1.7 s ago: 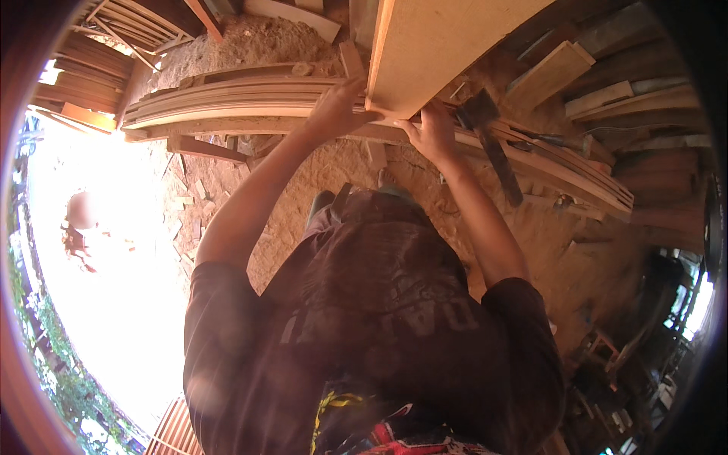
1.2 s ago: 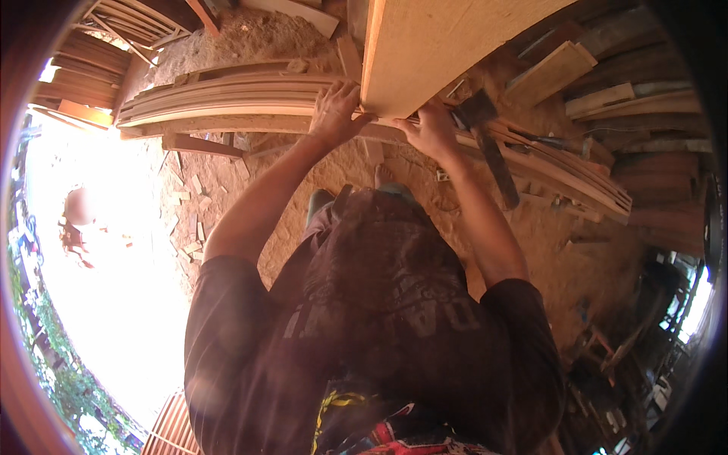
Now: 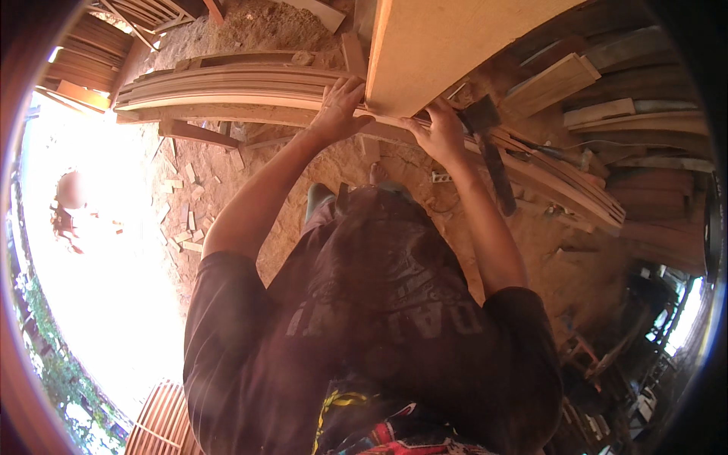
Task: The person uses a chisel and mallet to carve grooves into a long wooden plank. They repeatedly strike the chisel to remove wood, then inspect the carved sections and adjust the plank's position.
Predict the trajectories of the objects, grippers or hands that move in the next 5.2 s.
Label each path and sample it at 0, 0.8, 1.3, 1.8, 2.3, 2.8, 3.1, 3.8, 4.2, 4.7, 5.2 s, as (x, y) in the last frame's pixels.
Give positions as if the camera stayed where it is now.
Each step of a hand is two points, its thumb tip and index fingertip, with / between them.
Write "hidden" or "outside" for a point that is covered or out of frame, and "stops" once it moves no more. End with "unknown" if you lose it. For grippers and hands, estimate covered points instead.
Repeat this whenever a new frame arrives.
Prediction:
wide wooden board with tenon ends: (441, 40) (167, 0) (226, 87) (207, 99) (198, 103) (203, 72) (201, 72) (202, 69) (205, 65) (201, 68) (198, 72)
wooden-handled chisel: (300, 59) (300, 59) (300, 59) (300, 59) (341, 49) (403, 42) (481, 112) (476, 127) (470, 129) (465, 127) (454, 134)
left hand: (375, 121)/(374, 86) (191, 2)/outside (214, 104)/(216, 120) (192, 119)/(196, 134) (189, 114)/(192, 129) (212, 85)/(178, 81) (222, 80)/(177, 71) stops
right hand: (399, 117)/(411, 100) (380, 121)/(392, 95) (467, 144)/(468, 136) (332, 70)/(329, 64) (308, 76)/(305, 67) (444, 68)/(439, 53) (531, 165)/(525, 142) (519, 169)/(515, 132) (503, 148)/(510, 131) (492, 149)/(507, 134) (423, 128)/(439, 137)

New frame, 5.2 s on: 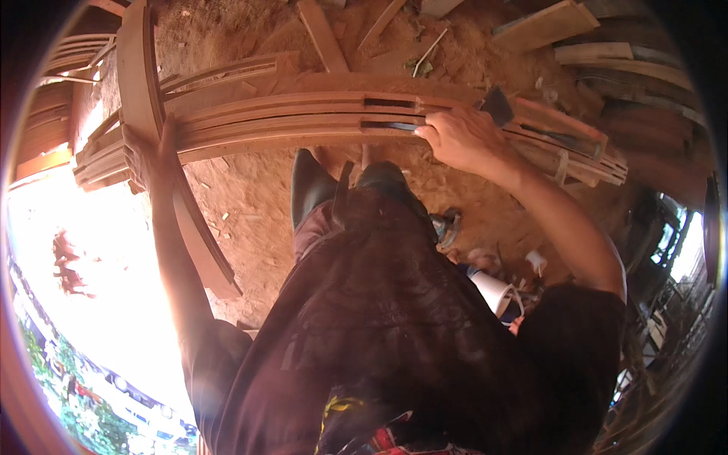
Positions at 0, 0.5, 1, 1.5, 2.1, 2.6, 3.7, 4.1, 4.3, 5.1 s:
wide wooden board with tenon ends: (144, 125) (148, 118) (149, 120) (151, 121) (146, 126) (143, 120) (152, 134) (161, 136) (158, 112) (207, 159)
wooden-handled chisel: (461, 136) (504, 150) (468, 142) (448, 139) (478, 149) (464, 134) (468, 142) (478, 118) (349, 61) hidden
left hand: (172, 116)/(120, 126) (175, 119)/(124, 127) (179, 119)/(126, 129) (181, 122)/(128, 130) (180, 124)/(125, 136) (170, 116)/(120, 124) (181, 120)/(131, 126) (189, 113)/(131, 124) (188, 108)/(131, 118) (242, 278)/(243, 265)
right hand: (425, 130)/(442, 133) (474, 142)/(492, 148) (537, 197)/(505, 138) (503, 173)/(496, 141) (517, 179)/(520, 149) (425, 130)/(446, 132) (443, 134)/(459, 133) (460, 115)/(467, 121) (376, 64)/(380, 57) (211, 64)/(218, 48)

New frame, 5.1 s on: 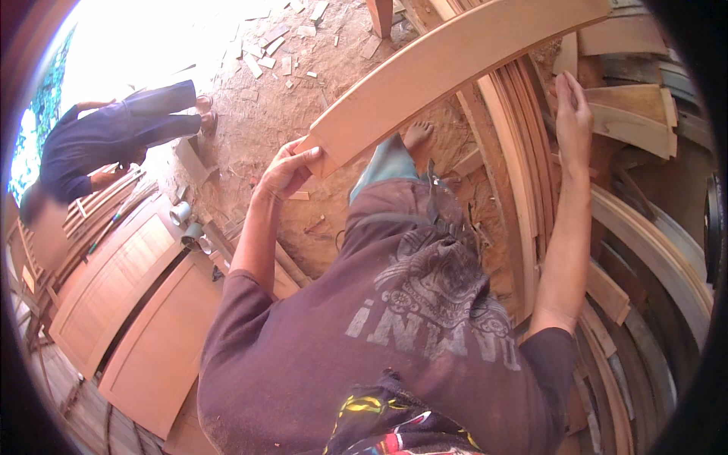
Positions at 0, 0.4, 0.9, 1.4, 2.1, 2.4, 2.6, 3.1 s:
wide wooden board with tenon ends: (444, 66) (455, 76) (564, 179) (560, 237) (584, 294) (580, 328) (579, 346) (587, 403)
left hand: (318, 147)/(326, 137) (339, 159)/(334, 148) (399, 152)/(404, 152) (407, 134)/(412, 138) (498, 168)/(496, 179) (479, 162)/(483, 159) (537, 224)/(555, 191) (539, 239)/(560, 220)
right hand: (559, 77)/(560, 70) (571, 23)/(557, 22) (670, 225)/(660, 193) (628, 319)/(632, 289) (596, 385)/(604, 368) (576, 434)/(593, 416) (572, 453)/(593, 438) outside

